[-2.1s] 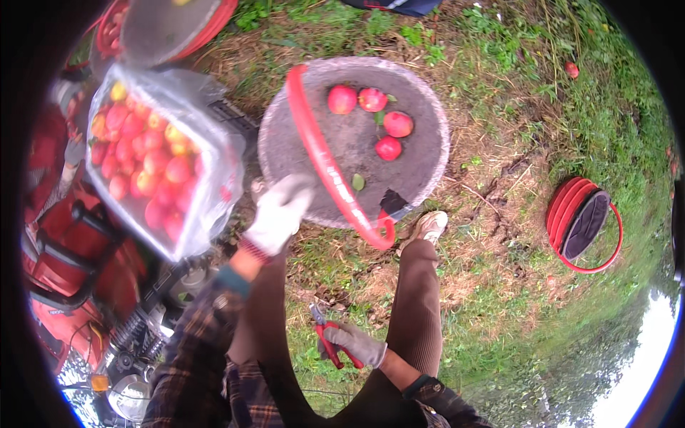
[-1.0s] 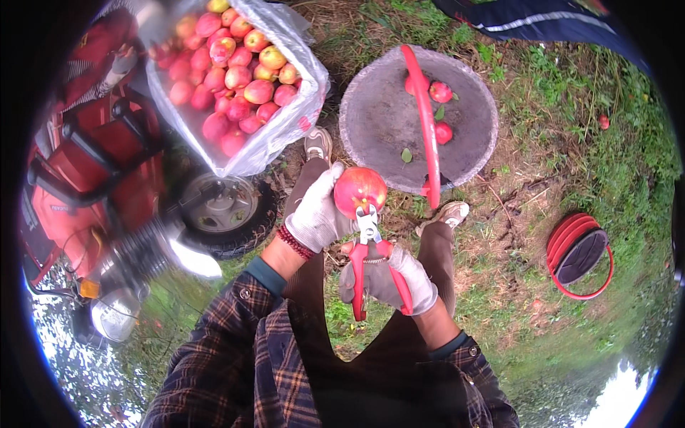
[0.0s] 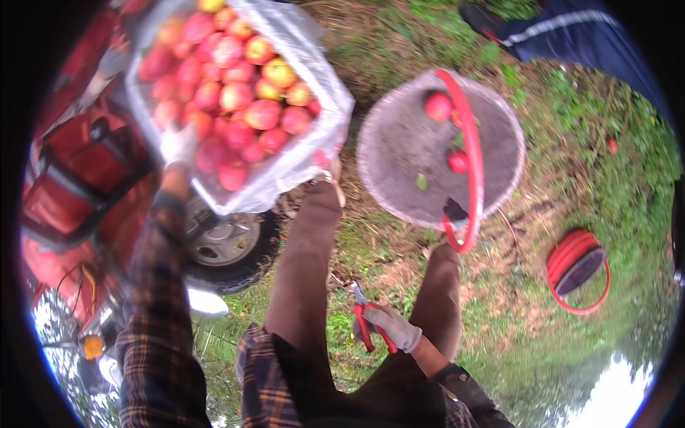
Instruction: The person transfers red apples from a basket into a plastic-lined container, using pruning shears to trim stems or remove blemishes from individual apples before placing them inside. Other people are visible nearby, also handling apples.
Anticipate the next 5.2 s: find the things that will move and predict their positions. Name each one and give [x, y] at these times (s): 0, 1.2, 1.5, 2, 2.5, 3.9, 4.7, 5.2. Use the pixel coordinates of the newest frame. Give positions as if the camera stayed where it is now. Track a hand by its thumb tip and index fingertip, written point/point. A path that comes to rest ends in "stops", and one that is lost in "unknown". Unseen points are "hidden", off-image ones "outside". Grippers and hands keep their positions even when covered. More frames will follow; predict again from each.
red-handled pruning shears: [363, 310] [428, 324] [389, 312] [365, 314] [371, 309] [419, 307] [386, 311] [400, 311]
small red apple: [458, 162] [408, 249] [378, 268] [252, 191] hidden hidden hidden hidden
large red apple: [438, 106] [438, 106] [438, 106] [438, 106] [438, 106] [395, 259] [295, 116] [299, 116]
left hand: [189, 123]/[173, 117] [400, 260]/[397, 210] [375, 283]/[370, 234] [273, 200]/[241, 168] [263, 140]/[253, 115] [391, 284]/[394, 226] [302, 130]/[279, 97] [442, 163]/[442, 141]
right hand: [366, 312]/[355, 322] [451, 322]/[400, 324] [412, 305]/[361, 313] [380, 310]/[349, 313] [377, 307]/[358, 308] [451, 302]/[387, 310] [397, 309]/[369, 314] [413, 310]/[384, 312]

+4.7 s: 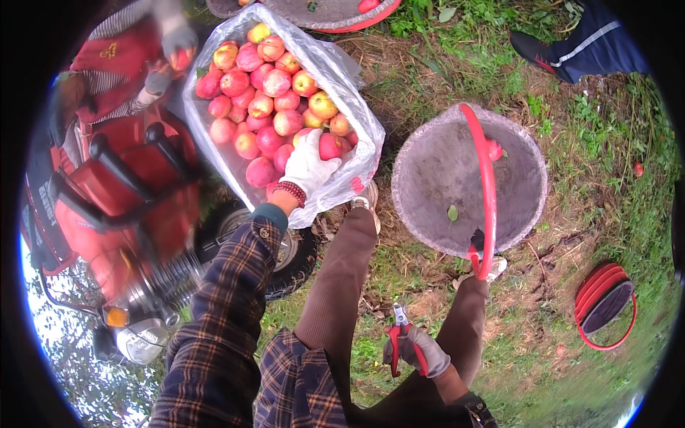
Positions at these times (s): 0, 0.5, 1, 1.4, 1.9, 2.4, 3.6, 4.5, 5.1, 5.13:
red-handled pruning shears: [402, 330] [416, 331] [436, 335] [449, 343] [429, 349] [415, 366] [485, 358] hidden hidden hidden
mottled red apple: [493, 150] [493, 150] [470, 184] [447, 279] [426, 305] [347, 201] hidden hidden hidden hidden
gray-lined basket with red handle: [469, 182] [469, 182] [469, 182] [469, 182] [469, 182] [469, 182] [537, 228] [592, 236] stops
left hand: [335, 159]/[316, 128] [462, 192]/[463, 171] [478, 170]/[469, 165] [433, 248]/[452, 260] [414, 277]/[431, 287] [337, 182]/[333, 174] [604, 292]/[598, 296] [282, 320]/[285, 317] [266, 405]/[261, 375] outside/[232, 414]
right hand: [413, 328]/[386, 332] [428, 332]/[401, 332] [456, 343]/[418, 335] [453, 356]/[430, 346] [437, 356]/[415, 350] [414, 371]/[407, 372] [495, 361]/[479, 351] [576, 371]/[566, 367] [604, 338]/[581, 333] [604, 330]/[579, 326]

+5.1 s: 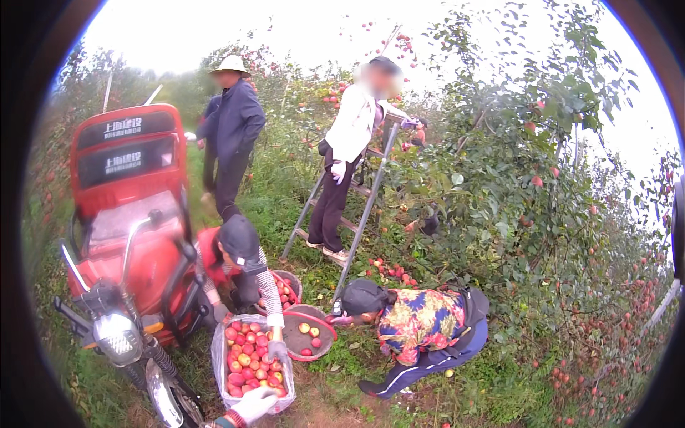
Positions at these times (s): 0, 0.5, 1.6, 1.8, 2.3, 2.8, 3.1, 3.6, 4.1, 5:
red-handled pruning shears: hidden hidden [386, 419] outside outside outside outside outside outside outside
plastic-lined crate of apples: [252, 362] [252, 362] [252, 362] [252, 362] [252, 362] [253, 369] [252, 368] [256, 368] [259, 381] [278, 398]
left hand: [270, 407]/[269, 400] outside outside outside outside outside outside outside outside outside
right hand: outside outside [389, 420]/[380, 420] outside/[330, 423] outside [266, 399]/[262, 402] [262, 394]/[258, 395] [267, 394]/[267, 394] [281, 419]/[279, 417] outside

